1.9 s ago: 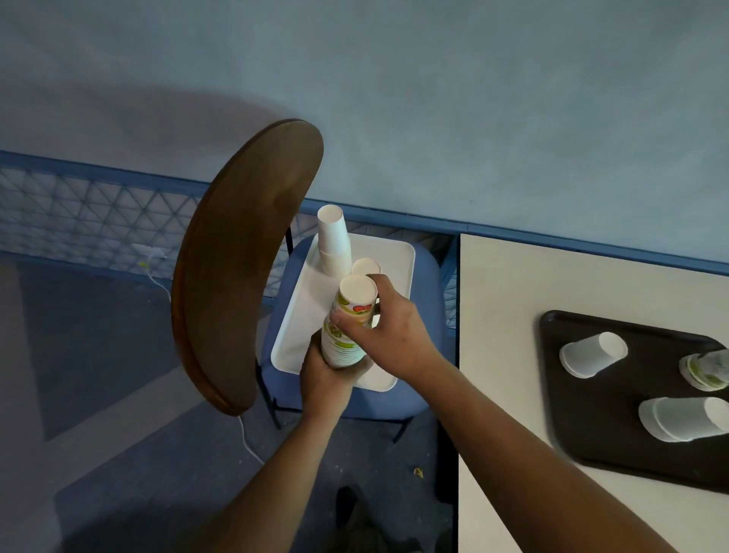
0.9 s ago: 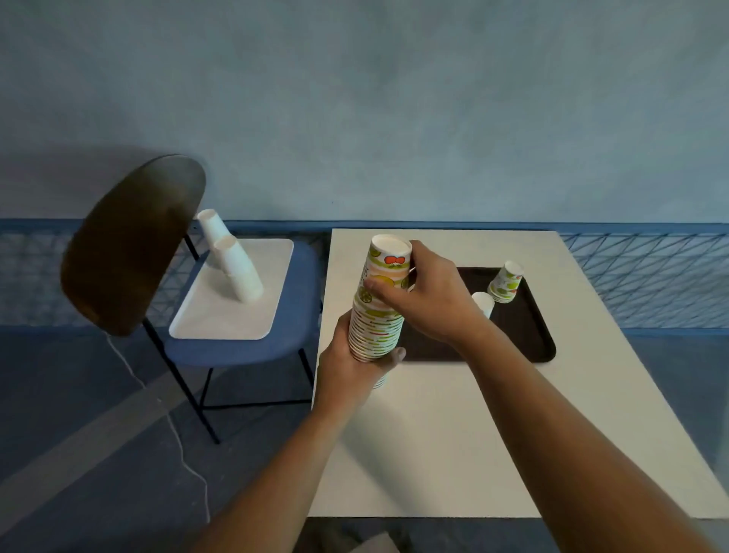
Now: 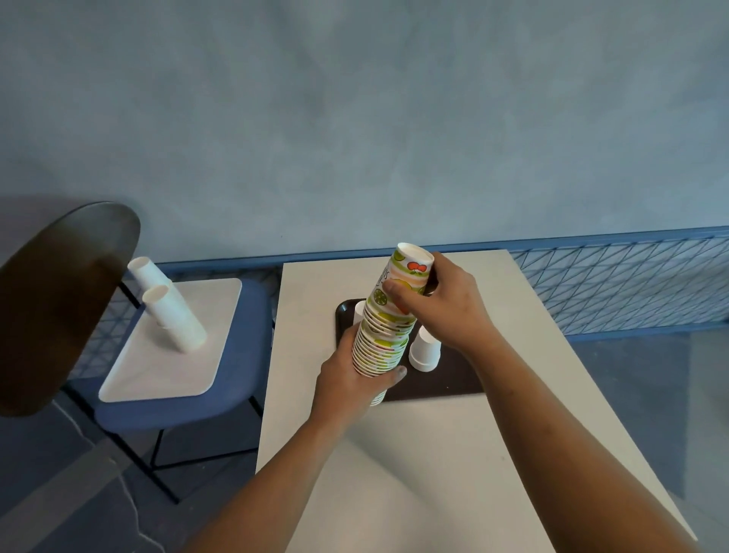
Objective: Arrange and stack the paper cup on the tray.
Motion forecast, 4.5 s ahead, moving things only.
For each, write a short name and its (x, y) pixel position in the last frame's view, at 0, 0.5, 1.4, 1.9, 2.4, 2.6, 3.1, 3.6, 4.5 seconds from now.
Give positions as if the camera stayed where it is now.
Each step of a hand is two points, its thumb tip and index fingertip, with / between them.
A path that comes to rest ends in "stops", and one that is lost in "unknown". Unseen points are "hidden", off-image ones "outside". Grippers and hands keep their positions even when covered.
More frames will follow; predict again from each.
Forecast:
tall stack of fruit-print paper cups: (388, 319) (422, 344) (452, 321) (446, 299) (429, 300) (432, 300) (454, 303) (484, 307) (482, 309)
short stack of fruit-print paper cups: hidden (467, 269) (520, 262) (504, 283) (464, 307) (461, 311) (483, 301) stops
left hand: (408, 372)/(374, 332) (453, 369)/(410, 332) (483, 349)/(440, 321) (470, 325)/(434, 298) (453, 325)/(420, 300) (455, 327)/(424, 301) (481, 328)/(439, 302) (508, 334)/(466, 308) (501, 336)/(461, 310)
right hand: (391, 283)/(408, 271) (460, 258)/(470, 250) (526, 251)/(517, 261) (503, 273)/(513, 280) (457, 306)/(470, 297) (454, 313)/(467, 300) (491, 280)/(480, 266) (490, 283)/(480, 267) (487, 276)/(482, 262)

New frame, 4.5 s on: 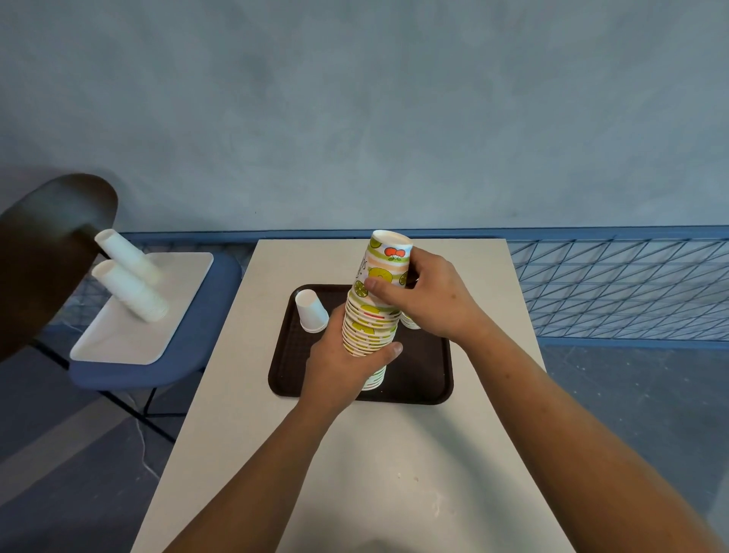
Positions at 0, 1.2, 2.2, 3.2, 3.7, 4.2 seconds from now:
tall stack of fruit-print paper cups: (374, 310) (357, 309) (359, 308) (380, 325) (382, 328) (376, 331)
short stack of fruit-print paper cups: hidden (452, 251) (418, 282) (418, 282) hidden hidden
left hand: (397, 342)/(359, 309) (381, 331)/(351, 301) (382, 330)/(354, 300) (411, 354)/(373, 324) (409, 358)/(371, 327) (402, 352)/(371, 329)
right hand: (370, 276)/(381, 255) (451, 243)/(456, 252) (419, 292)/(441, 270) (378, 316)/(385, 294) (380, 309)/(390, 289) (426, 257)/(427, 260)

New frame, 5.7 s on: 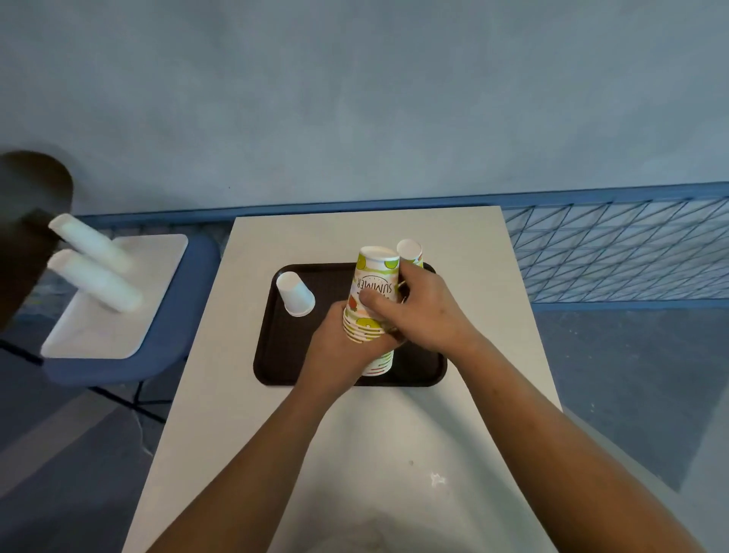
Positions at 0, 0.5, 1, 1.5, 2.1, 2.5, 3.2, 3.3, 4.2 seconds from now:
tall stack of fruit-print paper cups: (371, 306) (376, 310) (367, 327) (343, 303) (336, 297) (334, 298) (370, 301) (375, 303) (375, 266)
short stack of fruit-print paper cups: hidden hidden (413, 251) (407, 228) (394, 211) (402, 257) (410, 255) stops
left hand: (402, 337)/(373, 308) (403, 352)/(378, 322) (395, 350)/(370, 323) (366, 325)/(344, 303) (359, 320)/(337, 297) (357, 320)/(337, 299) (409, 348)/(372, 291) (412, 353)/(375, 290) (383, 276)/(382, 265)
right hand: (363, 289)/(376, 277) (374, 284)/(387, 273) (416, 237)/(418, 241) (396, 232)/(417, 224) (383, 218)/(408, 207) (394, 266)/(418, 253) (357, 309)/(366, 281) (361, 311)/(367, 279) (485, 237)/(482, 244)

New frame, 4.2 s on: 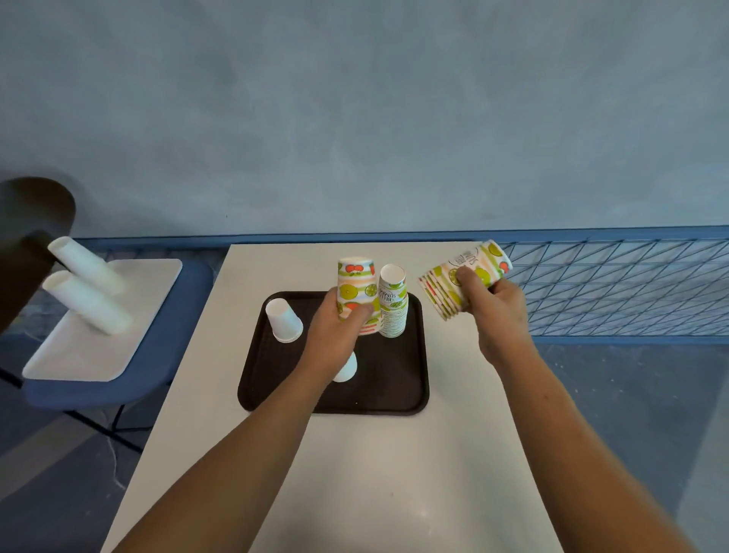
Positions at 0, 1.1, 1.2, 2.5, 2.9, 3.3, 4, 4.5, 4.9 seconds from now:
tall stack of fruit-print paper cups: (358, 295) (393, 285) (393, 285) hidden hidden hidden hidden hidden hidden
short stack of fruit-print paper cups: (465, 278) (440, 248) (423, 241) (393, 276) stops
left hand: (366, 304)/(364, 294) (397, 299)/(366, 259) (388, 301)/(356, 261) (259, 368)/(238, 331) (96, 388)/(76, 355) (61, 383)/(34, 356) (57, 327)/(37, 308) (78, 326)/(74, 301) (98, 329)/(95, 308)
right hand: (458, 271)/(457, 277) (433, 244)/(441, 245) (412, 239)/(428, 238) (316, 359)/(325, 335) (164, 369)/(175, 343) (98, 365)/(113, 338) (28, 309)/(66, 272) (39, 295)/(68, 277) (53, 288)/(87, 279)

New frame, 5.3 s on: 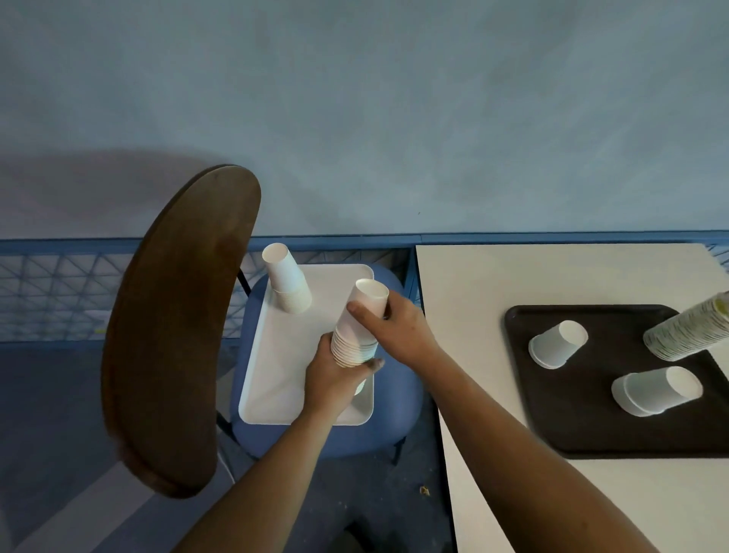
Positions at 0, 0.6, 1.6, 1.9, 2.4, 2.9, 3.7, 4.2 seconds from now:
tall stack of white paper cups: (358, 328) (461, 380) (696, 521) (668, 490) (620, 476) (708, 429) (678, 418) (664, 415)
short stack of white paper cups: hidden hidden hidden hidden outside outside outside (727, 395)
left hand: (385, 361)/(351, 340) (508, 432)/(455, 381) outside/(703, 537) outside/(663, 503) outside/(646, 469) outside/(728, 424) outside/(717, 419) outside/(709, 422)
right hand: (353, 303)/(368, 303) (489, 384)/(494, 347) outside outside outside outside outside (690, 401)/(695, 372)

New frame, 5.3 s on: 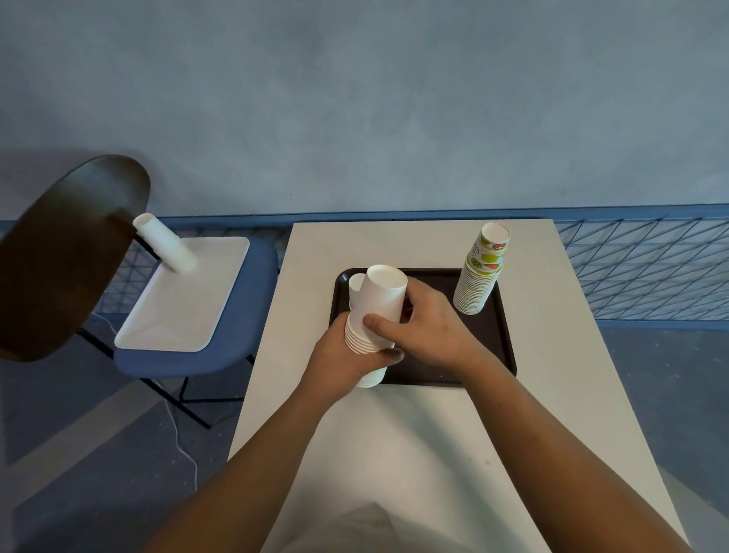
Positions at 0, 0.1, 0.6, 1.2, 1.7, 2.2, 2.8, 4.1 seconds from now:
tall stack of white paper cups: (374, 324) (375, 325) (378, 322) (374, 335) (367, 327) (364, 328) (380, 324) (376, 345)
short stack of white paper cups: hidden hidden hidden (433, 272) (443, 292) (423, 330) stops
right hand: (369, 316)/(382, 287) (370, 318)/(380, 287) (374, 313)/(389, 294) (428, 264)/(428, 271) (431, 295)/(453, 286) (421, 333)/(446, 298) (378, 311)/(389, 285) (394, 277)/(411, 275)

